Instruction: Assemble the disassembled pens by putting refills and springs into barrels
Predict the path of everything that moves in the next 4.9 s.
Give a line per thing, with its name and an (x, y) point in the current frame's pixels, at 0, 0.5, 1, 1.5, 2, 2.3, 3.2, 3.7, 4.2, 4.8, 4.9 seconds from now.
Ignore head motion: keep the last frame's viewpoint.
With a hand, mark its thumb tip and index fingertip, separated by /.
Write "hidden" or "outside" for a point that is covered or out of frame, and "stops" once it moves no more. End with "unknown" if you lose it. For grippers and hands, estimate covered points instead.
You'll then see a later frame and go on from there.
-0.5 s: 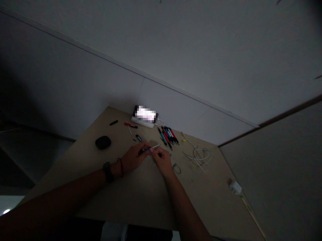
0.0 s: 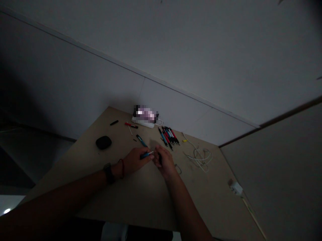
black pen grip section: (160, 159) (157, 154) (157, 152) (158, 147) (163, 145) (158, 146) (156, 153) (154, 151) stops
right hand: (156, 146)/(156, 153) (154, 154)/(154, 147) (155, 149)/(154, 147) (159, 146)/(158, 145) (163, 146)/(162, 143) (157, 148)/(156, 145) (151, 150)/(155, 156) (155, 150)/(153, 149) (153, 149)/(159, 160) (155, 147)/(162, 160) (155, 147)/(163, 160)

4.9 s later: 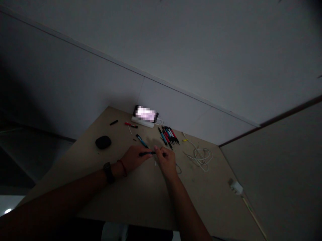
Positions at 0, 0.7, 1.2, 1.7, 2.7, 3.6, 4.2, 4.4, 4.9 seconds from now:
black pen grip section: (153, 153) (155, 153) (155, 153) (154, 152) (150, 144) (148, 147) (150, 149) (151, 149) (152, 151)
left hand: (152, 156)/(153, 155) (153, 157)/(151, 155) (152, 157)/(151, 157) (151, 155)/(148, 153) (149, 150)/(144, 149) (149, 153)/(146, 153) (150, 155)/(147, 156) (150, 154)/(147, 155) (152, 157)/(149, 159)
right hand: (155, 147)/(163, 159) (157, 147)/(164, 159) (157, 147)/(163, 159) (156, 147)/(158, 157) (158, 148)/(157, 141) (155, 151)/(155, 143) (155, 144)/(151, 142) (156, 143)/(151, 145) (160, 143)/(154, 147)

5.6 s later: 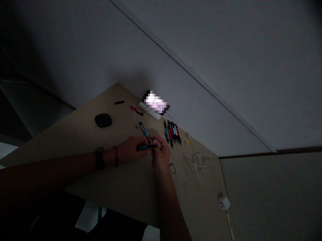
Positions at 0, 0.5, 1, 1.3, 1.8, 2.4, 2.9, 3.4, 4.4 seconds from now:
left hand: (151, 152)/(146, 151) (152, 149)/(149, 151) (152, 147)/(148, 151) (152, 147)/(147, 154) (152, 143)/(146, 153) (152, 147)/(148, 146) (152, 153)/(147, 150) (151, 148)/(148, 149) (151, 150)/(147, 151)
right hand: (154, 140)/(153, 138) (160, 140)/(159, 136) (163, 144)/(159, 140) (162, 144)/(158, 140) (161, 144)/(157, 141) (159, 142)/(155, 143) (158, 141)/(156, 154) (160, 143)/(156, 147) (157, 142)/(156, 153)

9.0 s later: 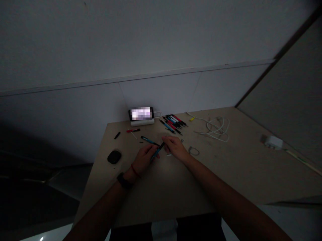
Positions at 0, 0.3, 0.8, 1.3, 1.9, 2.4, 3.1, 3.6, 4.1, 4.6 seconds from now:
blue pen barrel: (156, 153) (156, 153) (157, 153) (160, 142) (168, 131) (169, 129) (166, 129) (161, 133) stops
black pen grip section: (162, 145) (162, 146) (162, 145) (166, 137) (176, 131) (177, 129) (174, 133) (172, 137) stops
left hand: (158, 146)/(159, 151) (158, 146)/(160, 151) (158, 146)/(160, 151) (156, 145)/(157, 149) (158, 147)/(159, 148) (159, 149)/(161, 150) (160, 149)/(161, 150) (166, 162)/(169, 150) (170, 170)/(177, 153) (170, 169)/(178, 155)
right hand: (161, 136)/(166, 149) (161, 136)/(166, 149) (162, 135)/(166, 149) (170, 130)/(168, 141) (175, 129)/(178, 130) (180, 128)/(179, 125) (172, 133)/(173, 128) (161, 144)/(157, 144) (151, 163)/(145, 159) (150, 161)/(146, 161)

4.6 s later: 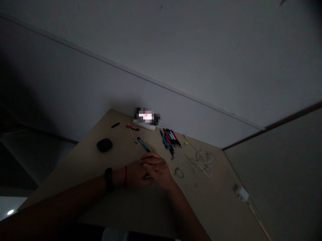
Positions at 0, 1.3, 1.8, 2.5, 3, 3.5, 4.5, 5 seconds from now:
left hand: (155, 180)/(169, 170) (152, 182)/(168, 159) (154, 178)/(166, 160) (148, 159)/(165, 159) (151, 156)/(152, 156) (144, 159)/(149, 150) (143, 155)/(147, 147) (136, 144)/(136, 142)
right hand: (143, 165)/(138, 164) (144, 162)/(143, 167) (150, 159)/(145, 164) (151, 165)/(137, 161) (167, 146)/(160, 149) (169, 146)/(162, 149) (153, 155)/(153, 156) (155, 153)/(155, 154)

